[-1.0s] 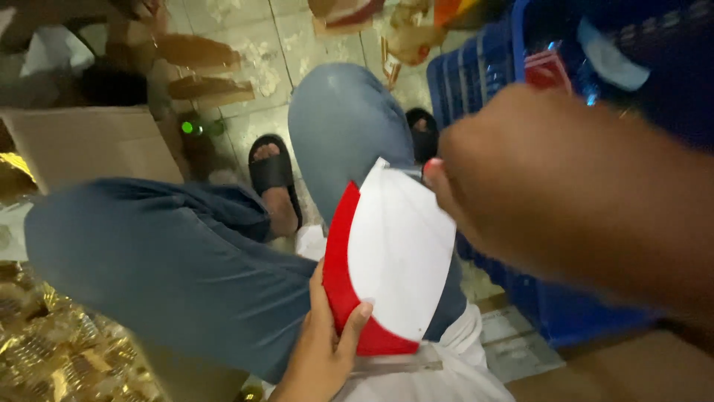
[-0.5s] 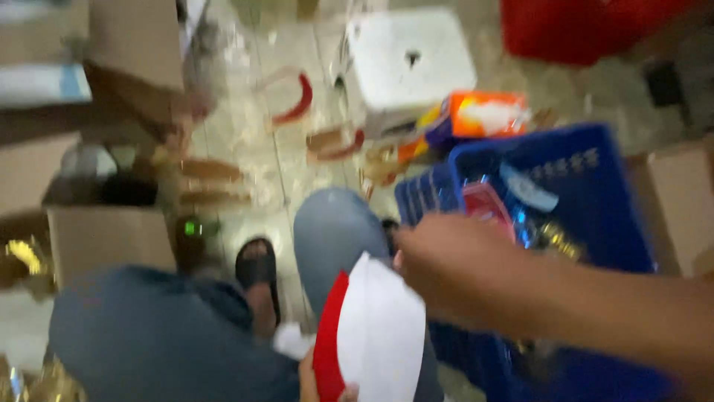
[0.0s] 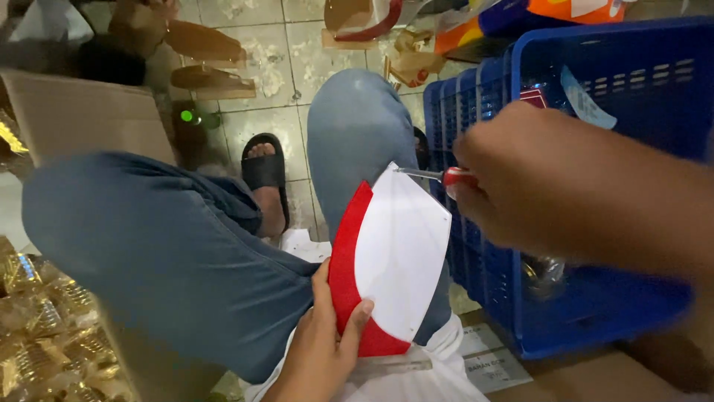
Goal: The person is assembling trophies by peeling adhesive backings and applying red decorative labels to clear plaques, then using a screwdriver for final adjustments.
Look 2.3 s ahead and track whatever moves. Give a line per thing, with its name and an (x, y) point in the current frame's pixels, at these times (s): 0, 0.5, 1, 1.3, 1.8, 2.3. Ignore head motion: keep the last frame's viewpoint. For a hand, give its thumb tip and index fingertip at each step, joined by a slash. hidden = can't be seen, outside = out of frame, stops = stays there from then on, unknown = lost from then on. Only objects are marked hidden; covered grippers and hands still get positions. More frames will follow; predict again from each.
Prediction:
red and white trophy plaque: (388, 262) (384, 262) (283, 260) (291, 246) (302, 275) (353, 334)
red-handled screwdriver: (448, 176) (620, 116) (445, 171) (463, 169) (513, 197) (525, 213)
left hand: (371, 296)/(336, 261) (352, 295)/(334, 247) (285, 311)/(298, 270) (259, 314)/(275, 283) (232, 275)/(271, 258) (275, 326)/(299, 213)
right hand: (454, 186)/(488, 207) (605, 151)/(596, 159) (383, 210)/(419, 193) (376, 223)/(422, 204) (415, 251)/(461, 241) (446, 250)/(472, 253)

